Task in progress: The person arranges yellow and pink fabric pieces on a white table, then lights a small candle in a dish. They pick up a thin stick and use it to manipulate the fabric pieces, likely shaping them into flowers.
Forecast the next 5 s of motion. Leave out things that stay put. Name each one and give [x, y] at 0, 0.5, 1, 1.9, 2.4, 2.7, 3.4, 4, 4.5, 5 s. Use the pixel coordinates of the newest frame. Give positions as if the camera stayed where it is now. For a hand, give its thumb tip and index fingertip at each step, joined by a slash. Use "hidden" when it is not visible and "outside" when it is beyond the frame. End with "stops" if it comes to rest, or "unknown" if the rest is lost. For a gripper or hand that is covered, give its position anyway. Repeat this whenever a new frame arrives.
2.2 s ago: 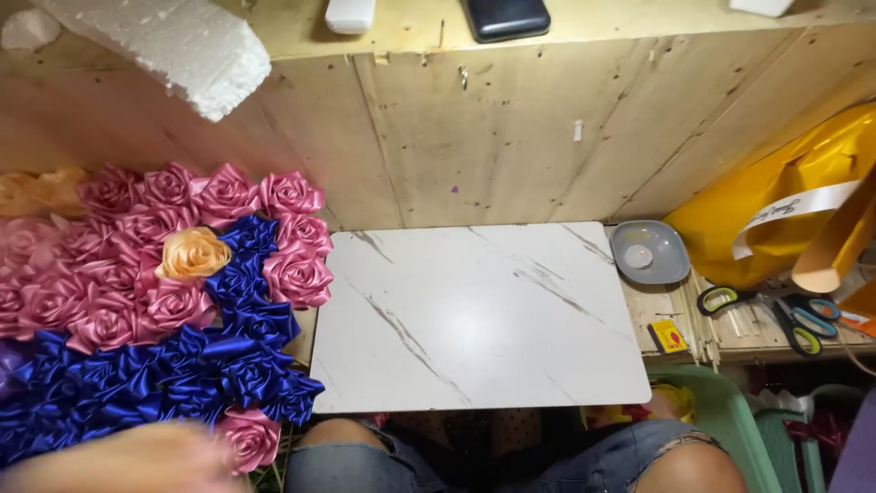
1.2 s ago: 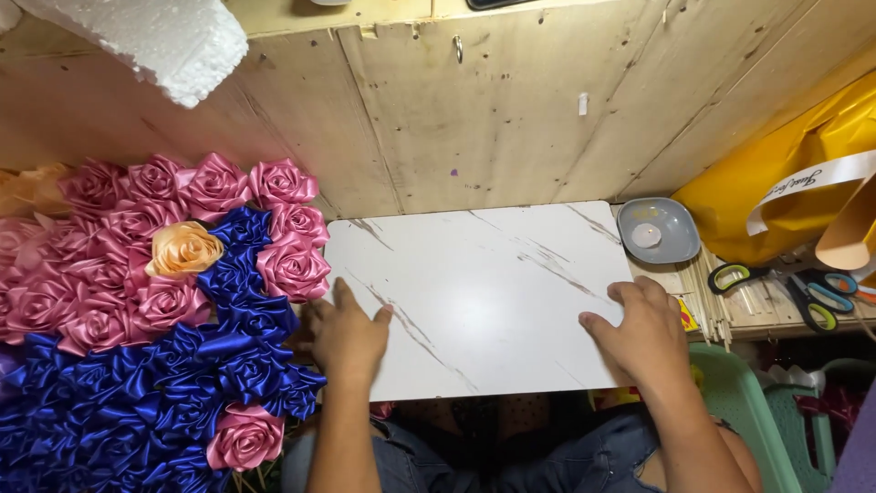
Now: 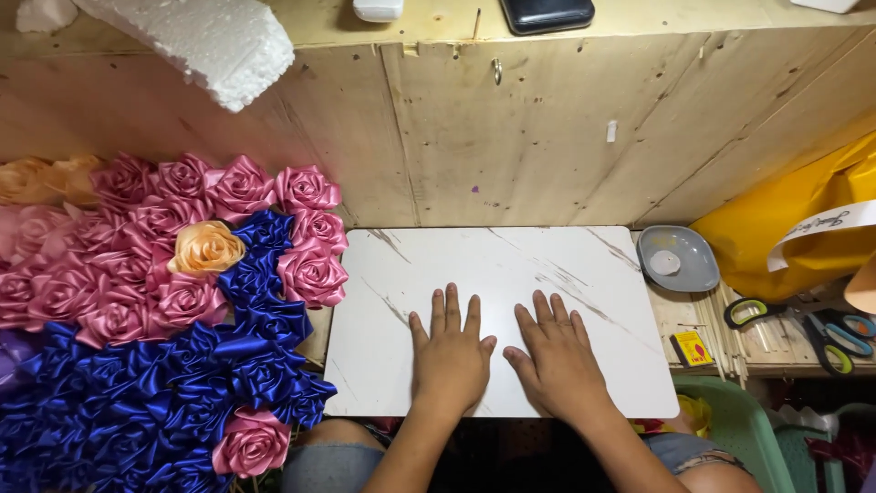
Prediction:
right hand: [508, 350]/[519, 308] [513, 350]/[522, 308] [510, 350]/[522, 311] [554, 376]/[545, 351] [735, 492]/[730, 485] outside [638, 435]/[642, 431] [649, 432]/[650, 434] [657, 441]/[667, 435] [659, 449]/[665, 458]

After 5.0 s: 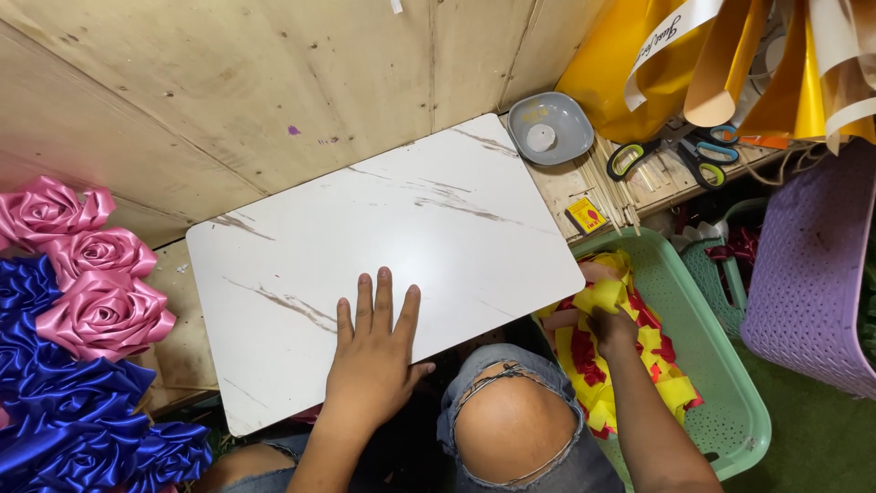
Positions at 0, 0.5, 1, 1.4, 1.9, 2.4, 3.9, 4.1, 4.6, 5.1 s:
bunch of yellow fabric pieces: [600, 296] [593, 298] [585, 300] [602, 283] [356, 242] [342, 218] stops
small bunch of yellow fabric pieces: hidden hidden hidden hidden hidden [602, 306] [381, 251] [317, 237] [301, 240] [301, 240]
pink fabric strip: hidden hidden hidden hidden hidden hidden hidden [301, 209] [266, 224] [266, 224]
left hand: [430, 366]/[413, 289] [430, 368]/[412, 290] [429, 365]/[411, 288] [451, 329]/[413, 255] [355, 252]/[325, 210] [432, 275]/[424, 235] [376, 245]/[360, 219] [340, 248]/[275, 207] [415, 264]/[404, 224] [423, 277]/[424, 252]
right hand: [591, 309]/[599, 314] [552, 299]/[559, 305] [577, 311]/[592, 299] [588, 307]/[598, 273] [478, 289]/[485, 260] [604, 308]/[620, 303] [469, 278]/[475, 231] [607, 275]/[607, 262] [633, 363]/[644, 361] [616, 386]/[621, 376]

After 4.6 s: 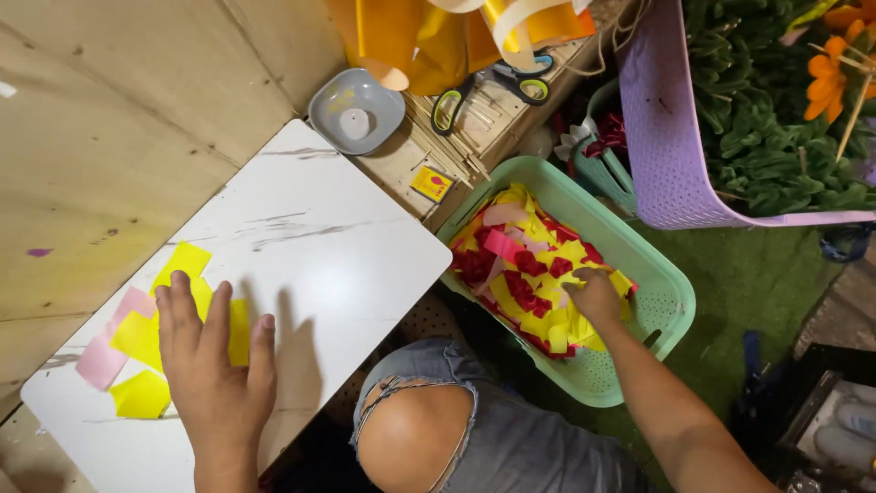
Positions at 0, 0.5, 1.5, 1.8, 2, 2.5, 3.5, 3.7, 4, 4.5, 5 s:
bunch of yellow fabric strips: hidden [573, 285] [545, 294] [500, 289] [504, 289] [503, 293] [218, 291] [188, 299] [196, 298] stops
pink fabric strip: [112, 340] [112, 340] [112, 340] [112, 340] [112, 340] [112, 340] [112, 340] [112, 340] [112, 340] [55, 343] [509, 265]
left hand: [263, 319]/[227, 288] [286, 324]/[276, 298] [311, 334]/[309, 309] [316, 336]/[312, 311] [315, 334]/[311, 309] [326, 340]/[324, 313] [217, 328]/[177, 287] [219, 354]/[114, 310] [147, 365]/[117, 345] [56, 347]/[32, 343] [517, 305]/[525, 258]
right hand: [564, 283]/[574, 275] [559, 309]/[563, 297] [545, 307]/[542, 292] [526, 308]/[486, 282] [518, 298]/[512, 289] [513, 299]/[493, 282] [222, 329]/[148, 278] [237, 350]/[141, 265] [258, 285]/[247, 272] [469, 292]/[460, 284] [526, 255]/[508, 252]

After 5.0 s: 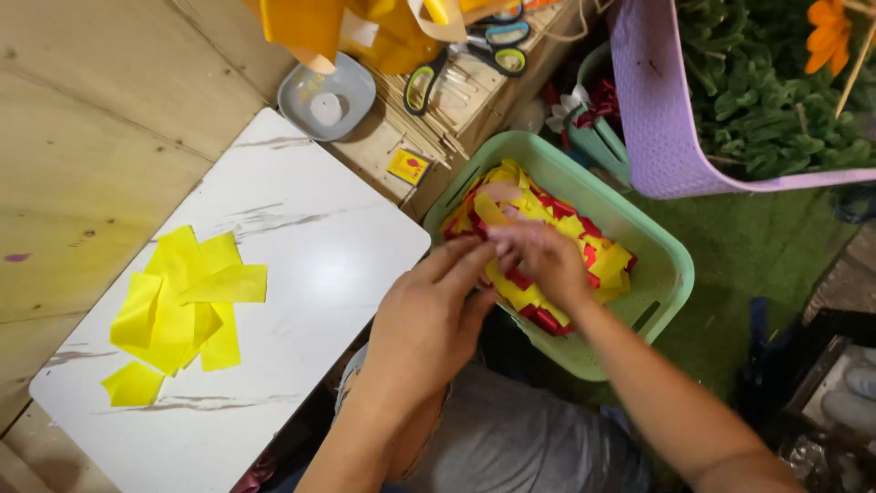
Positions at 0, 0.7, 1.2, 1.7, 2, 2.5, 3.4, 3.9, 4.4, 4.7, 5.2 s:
large bunch of yellow fabric pieces: hidden hidden [603, 260] [571, 252] [608, 255] [600, 259] [572, 269] [570, 244] [239, 292] [197, 313] [162, 287]
left hand: [493, 292]/[498, 245] [469, 313]/[469, 289] [477, 319]/[470, 291] [476, 314]/[467, 288] [481, 315]/[473, 288] [478, 311]/[468, 285] [477, 311]/[469, 286] [467, 315]/[458, 283] [247, 294]/[220, 274] [95, 375]/[31, 368] [251, 294]/[239, 259]
right hand: [511, 239]/[493, 236] [526, 298]/[555, 279] [597, 267]/[599, 261] [563, 248]/[566, 247] [623, 242]/[625, 233] [611, 290]/[602, 283] [604, 286]/[595, 272] [603, 253]/[591, 238] [281, 294]/[258, 264] [259, 239]/[229, 216] [586, 250]/[584, 241]

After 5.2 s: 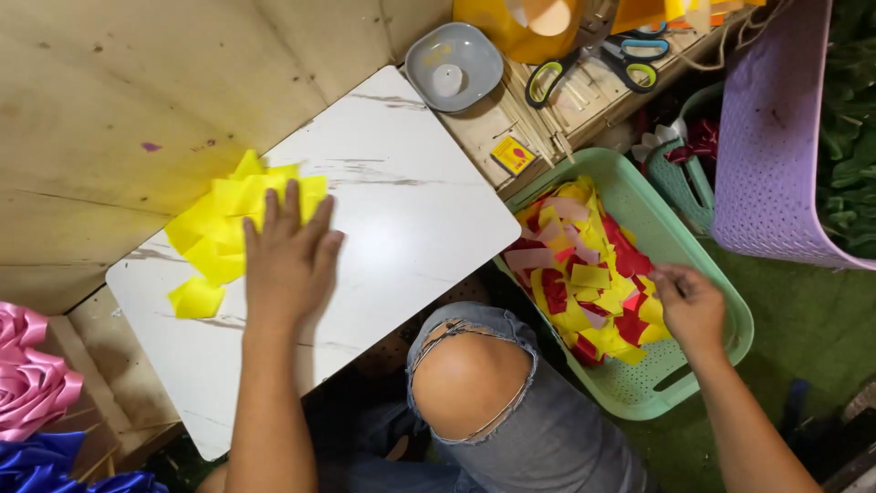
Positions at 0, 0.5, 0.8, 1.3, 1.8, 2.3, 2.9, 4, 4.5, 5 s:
large bunch of yellow fabric pieces: [260, 205] [228, 228] [227, 237] stops
bunch of yellow fabric strips: hidden hidden hidden [644, 282] [644, 281] [603, 302] [635, 278] [651, 298] [630, 281] [666, 278]
pink fabric piece: hidden hidden hidden hidden hidden hidden hidden [689, 308] [677, 282] [695, 299]
left hand: [338, 234]/[330, 199] [318, 243]/[306, 222] [391, 256]/[385, 235] [389, 252]/[382, 238] [388, 255]/[381, 240] [396, 251]/[386, 233] [398, 247]/[388, 228] [398, 246]/[387, 227] [529, 253]/[525, 230] [619, 265]/[607, 263]
right hand: [658, 278]/[657, 268] [639, 317]/[633, 311] [601, 301]/[632, 280] [653, 299]/[655, 299] [657, 288]/[656, 308] [621, 311]/[622, 308] [634, 301]/[648, 310] [668, 318]/[671, 300] [650, 295]/[659, 273] [668, 305]/[679, 291]

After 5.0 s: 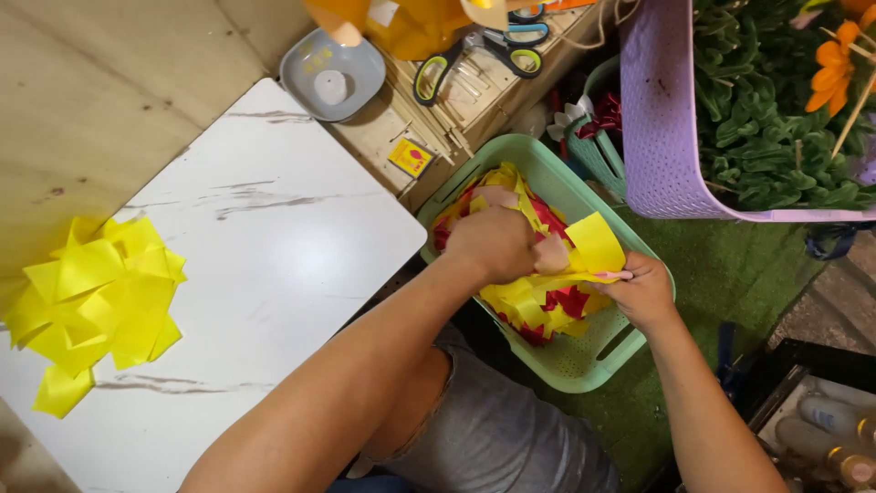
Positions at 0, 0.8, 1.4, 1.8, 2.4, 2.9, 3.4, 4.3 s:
bunch of yellow fabric strips: [582, 260] [280, 223] [55, 255] stops
pink fabric piece: [612, 275] [343, 206] [118, 242] [118, 242] [197, 213] hidden hidden hidden
single yellow fabric strip: hidden hidden hidden hidden [143, 220] [159, 268] [231, 270] [243, 277]
left hand: [530, 257]/[522, 255] [335, 366]/[344, 336] [135, 292]/[130, 281] [142, 262]/[131, 249] [135, 261]/[126, 251] [165, 280]/[172, 299] [203, 275]/[218, 269] [216, 302]/[211, 289]
right hand: [591, 283]/[599, 269] [334, 224]/[323, 199] [198, 223]/[185, 200] [201, 219]/[190, 205] [269, 225]/[271, 216] [583, 246]/[600, 231] [225, 281]/[213, 240] [307, 177]/[303, 172]

